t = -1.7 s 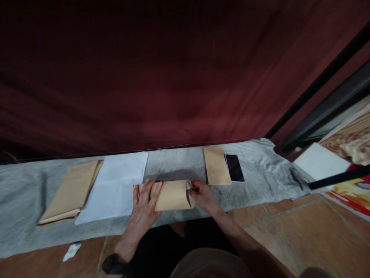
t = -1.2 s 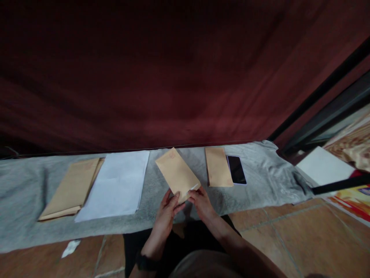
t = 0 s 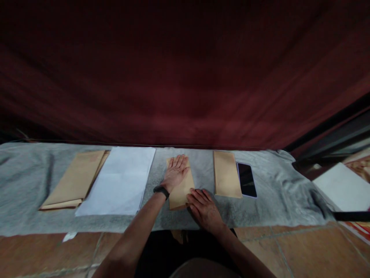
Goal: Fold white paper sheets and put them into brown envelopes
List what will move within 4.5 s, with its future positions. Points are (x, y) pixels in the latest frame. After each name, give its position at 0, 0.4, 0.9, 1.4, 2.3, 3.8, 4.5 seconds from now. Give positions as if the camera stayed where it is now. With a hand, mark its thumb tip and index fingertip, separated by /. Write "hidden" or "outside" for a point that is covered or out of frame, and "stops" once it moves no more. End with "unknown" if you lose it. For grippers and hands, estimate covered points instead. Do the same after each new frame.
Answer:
left hand: (187, 168)/(187, 158) (184, 194)/(188, 182) (180, 207)/(183, 195) (179, 207)/(182, 197) (178, 204)/(181, 199) (183, 220)/(185, 204) (191, 170)/(191, 160)
right hand: (192, 207)/(186, 198) (193, 207)/(188, 198) (195, 201)/(189, 196) (194, 204)/(189, 199) (194, 200)/(189, 198) (189, 219)/(187, 203) (189, 215)/(186, 202)

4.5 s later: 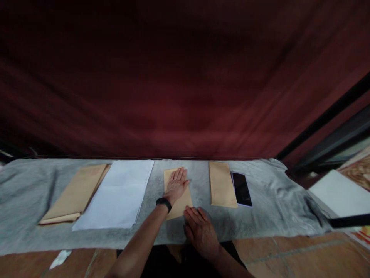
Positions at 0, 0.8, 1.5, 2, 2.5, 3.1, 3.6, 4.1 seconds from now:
brown envelope: (177, 192) (178, 190) (177, 190) (181, 175) (177, 193) (178, 193) (182, 187) (183, 185)
left hand: (188, 181)/(188, 171) (171, 219)/(180, 208) (176, 210)/(165, 194) (175, 193)/(172, 190) unknown
right hand: (186, 228)/(182, 213) (187, 223)/(182, 214) (183, 215)/(182, 212) (194, 193)/(192, 196) (197, 199)/(199, 186) (195, 210)/(193, 209) (189, 212)/(184, 212) (190, 225)/(187, 211)

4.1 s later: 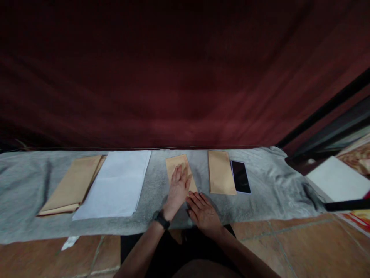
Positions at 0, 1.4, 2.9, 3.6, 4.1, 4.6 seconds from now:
left hand: (188, 179)/(187, 168) (194, 219)/(195, 200) (193, 189)/(196, 178) (189, 206)/(192, 192) (186, 216)/(187, 199) (184, 221)/(184, 203)
right hand: (189, 212)/(186, 200) (183, 181)/(181, 171) (196, 211)/(192, 201) (197, 210)/(192, 201) (196, 206)/(192, 195) (196, 216)/(193, 200)

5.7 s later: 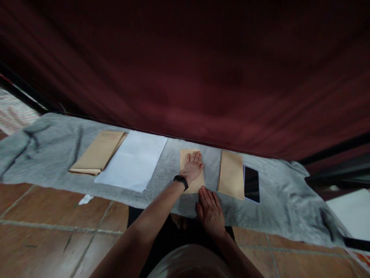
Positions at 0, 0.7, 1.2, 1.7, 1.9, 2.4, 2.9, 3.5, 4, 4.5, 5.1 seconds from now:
brown envelope: (192, 171) (192, 170) (192, 170) (192, 171) (192, 171) (192, 171) (194, 169) (210, 168) (233, 173) stops
left hand: (203, 165)/(202, 156) (203, 183)/(204, 172) (203, 209)/(204, 188) (196, 218)/(199, 194) (193, 219)/(196, 196) (190, 219)/(193, 196) (184, 197)/(183, 182) (202, 188)/(200, 181) (221, 187)/(223, 181) (220, 187)/(221, 180) (220, 190)/(222, 178)
right hand: (200, 204)/(199, 191) (201, 206)/(200, 192) (201, 208)/(201, 193) (203, 207)/(201, 193) (204, 205)/(201, 192) (205, 190)/(204, 185) (204, 188)/(205, 188) (221, 191)/(223, 190) (244, 195)/(244, 193) (241, 196)/(242, 192) (239, 200)/(243, 191)

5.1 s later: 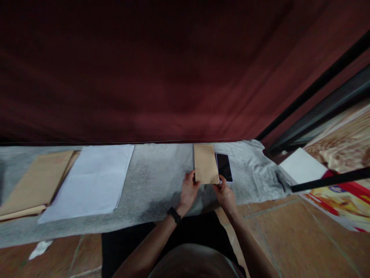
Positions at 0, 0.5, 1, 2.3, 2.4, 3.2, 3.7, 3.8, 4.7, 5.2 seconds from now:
white paper sheet: (93, 181) (93, 181) (92, 182) (156, 182) (156, 182) (160, 180) (160, 181) (161, 181) (158, 179) (158, 179)
left hand: (197, 183)/(197, 171) (197, 185)/(202, 178) (138, 188)/(130, 178) (178, 200)/(178, 192) (178, 199)/(175, 191) (158, 165)/(155, 156) (156, 164)/(153, 155) (154, 164)/(153, 156) (152, 198)/(149, 184) (155, 211)/(153, 195)
right hand: (215, 186)/(218, 176) (204, 193)/(207, 180) (198, 197)/(197, 189) (178, 186)/(179, 180) (179, 187)/(179, 179) (163, 164)/(165, 156) (163, 163)/(166, 155) (159, 169)/(161, 160) (165, 194)/(164, 182) (177, 198)/(176, 184)

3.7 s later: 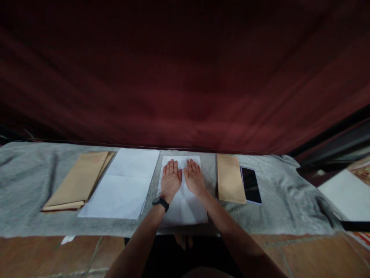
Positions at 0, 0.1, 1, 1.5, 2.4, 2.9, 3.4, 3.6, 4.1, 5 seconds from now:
white paper sheet: (182, 189) (183, 190) (181, 189) (182, 189) (181, 185) (182, 186) (181, 184) (182, 184) (182, 193) (184, 206)
left hand: (179, 172)/(177, 162) (177, 172)/(176, 163) (175, 208)/(173, 192) (178, 223)/(177, 205) (180, 212)/(179, 196) (176, 222)/(182, 206) (172, 220)/(184, 207) (173, 219)/(184, 206) (162, 231)/(174, 214) (151, 228)/(168, 213)
right hand: (186, 171)/(189, 163) (183, 177)/(184, 168) (188, 206)/(188, 192) (200, 213)/(199, 197) (194, 219)/(193, 203) (200, 221)/(198, 204) (194, 223)/(193, 206) (193, 222)/(190, 206) (206, 223)/(193, 216) (215, 225)/(197, 216)

